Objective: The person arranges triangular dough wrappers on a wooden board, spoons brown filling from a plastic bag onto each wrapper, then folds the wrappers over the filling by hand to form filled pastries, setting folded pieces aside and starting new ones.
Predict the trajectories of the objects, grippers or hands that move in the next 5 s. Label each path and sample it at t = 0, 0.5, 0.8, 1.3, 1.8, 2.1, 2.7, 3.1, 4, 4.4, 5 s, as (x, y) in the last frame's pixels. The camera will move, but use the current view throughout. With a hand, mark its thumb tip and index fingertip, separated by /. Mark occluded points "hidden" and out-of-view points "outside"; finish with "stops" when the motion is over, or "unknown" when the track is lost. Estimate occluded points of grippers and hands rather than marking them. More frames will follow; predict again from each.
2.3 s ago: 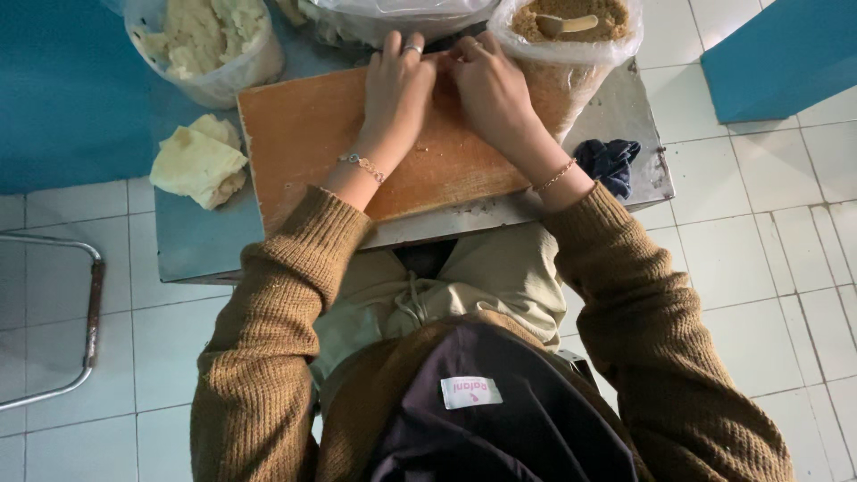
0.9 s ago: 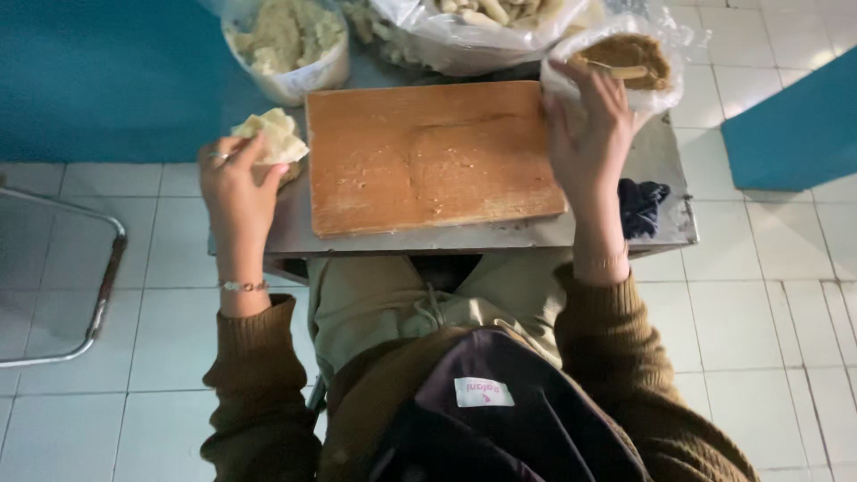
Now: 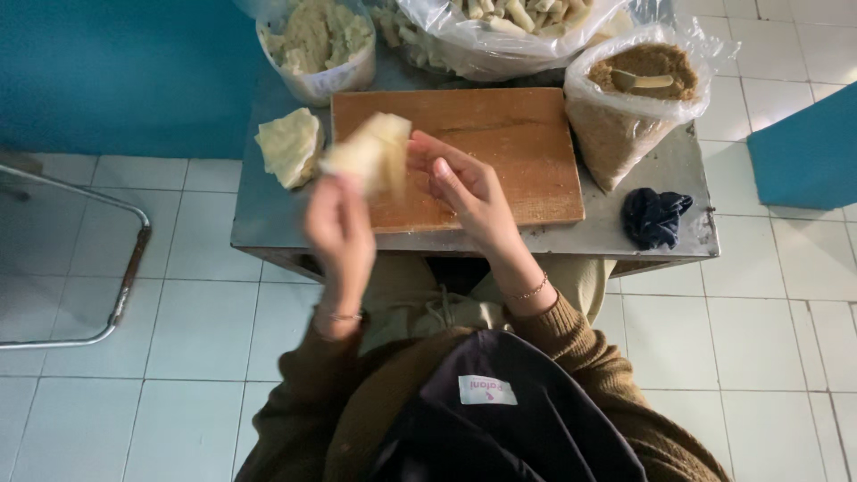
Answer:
small stack of dough wrappers: (375, 153) (464, 182) (469, 204) (499, 190) (481, 195) (475, 207) (449, 232) (459, 245) (461, 250) (423, 242) (398, 207)
small stack of dough wrappers: hidden hidden hidden (384, 206) (288, 128) (288, 138) stops
triangular dough wrapper: hidden hidden hidden hidden hidden hidden hidden hidden hidden (539, 197) (464, 190)
left hand: (357, 179)/(361, 168) (465, 230)/(451, 195) (446, 221)/(432, 188) (369, 194)/(359, 174) (288, 137)/(275, 139) (431, 208)/(435, 189) (453, 252)/(448, 249) (465, 274)/(453, 270) (452, 262)/(443, 262) (399, 245)/(408, 222) (380, 220)/(382, 197)
right hand: (436, 170)/(418, 145) (492, 195)/(468, 159) (462, 213)/(460, 176) (519, 177)/(517, 175) (497, 184)/(492, 187) (496, 191)/(495, 171) (457, 263)/(468, 233) (478, 264)/(473, 253) (493, 249)/(488, 244) (580, 184)/(561, 179) (474, 214)/(466, 203)

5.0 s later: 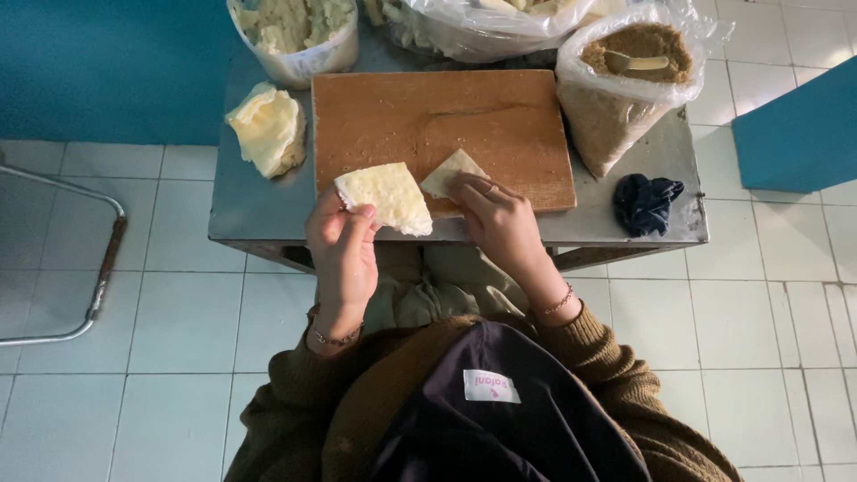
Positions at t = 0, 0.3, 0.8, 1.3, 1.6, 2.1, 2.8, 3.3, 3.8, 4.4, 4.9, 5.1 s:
small stack of dough wrappers: (386, 197) (402, 197) (436, 207) (440, 218) (436, 219) (432, 219) (446, 212) (440, 205) (337, 185) (364, 182) (413, 193) (402, 185)
triangular dough wrapper: hidden hidden hidden hidden (460, 223) (573, 158) (527, 181) stops
triangular dough wrapper: hidden hidden hidden hidden hidden hidden hidden (488, 189) (512, 146) (440, 162) (375, 177) (375, 177)
left hand: (367, 210)/(369, 186) (389, 208)/(390, 190) (425, 222)/(431, 229) (438, 225)/(428, 225) (431, 224)/(415, 221) (417, 219)/(396, 196) (440, 218)/(423, 185) (428, 218)/(406, 195) (322, 198)/(290, 193) (351, 190)/(334, 177) (408, 215)/(382, 182) (402, 211)/(376, 178)
right hand: (464, 202)/(455, 191) (464, 200)/(454, 188) (449, 231)/(447, 216) (468, 221)/(464, 221) (484, 206)/(482, 208) (604, 156)/(599, 146) (492, 221)/(503, 192) (496, 192)/(487, 196) (512, 146)/(506, 143) (410, 193)/(410, 172) (424, 213)/(427, 193) (421, 240)/(418, 206)

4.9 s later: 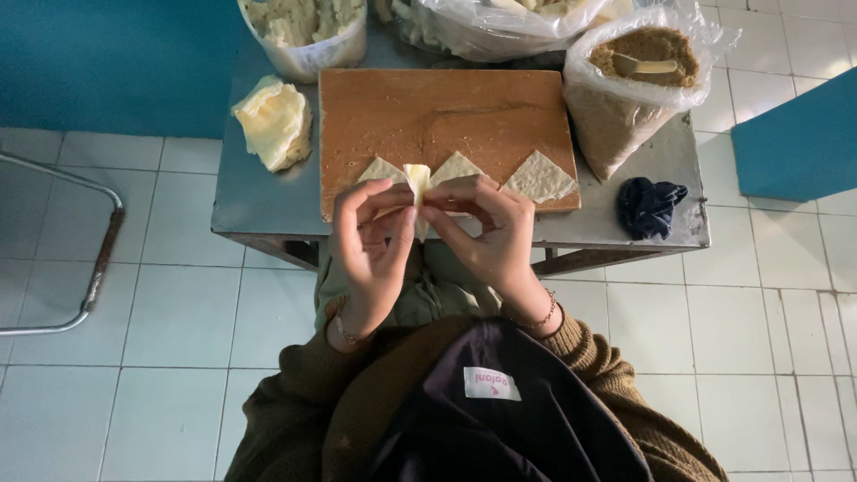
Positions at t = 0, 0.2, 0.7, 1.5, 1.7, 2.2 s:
small stack of dough wrappers: (418, 190) (407, 182) (419, 196) (416, 196) (422, 204) (403, 207)
triangular dough wrapper: hidden hidden hidden hidden (444, 215) (476, 124)
left hand: (412, 212)/(387, 179) (406, 209)/(380, 174) (427, 219)/(395, 171) (436, 229)/(403, 175) (431, 236)/(413, 178) (385, 222)/(380, 167)
right hand: (428, 210)/(432, 191) (424, 238)/(423, 203) (432, 229)/(435, 200) (444, 217)/(436, 208) (468, 197)/(464, 197) (510, 109)/(503, 108)

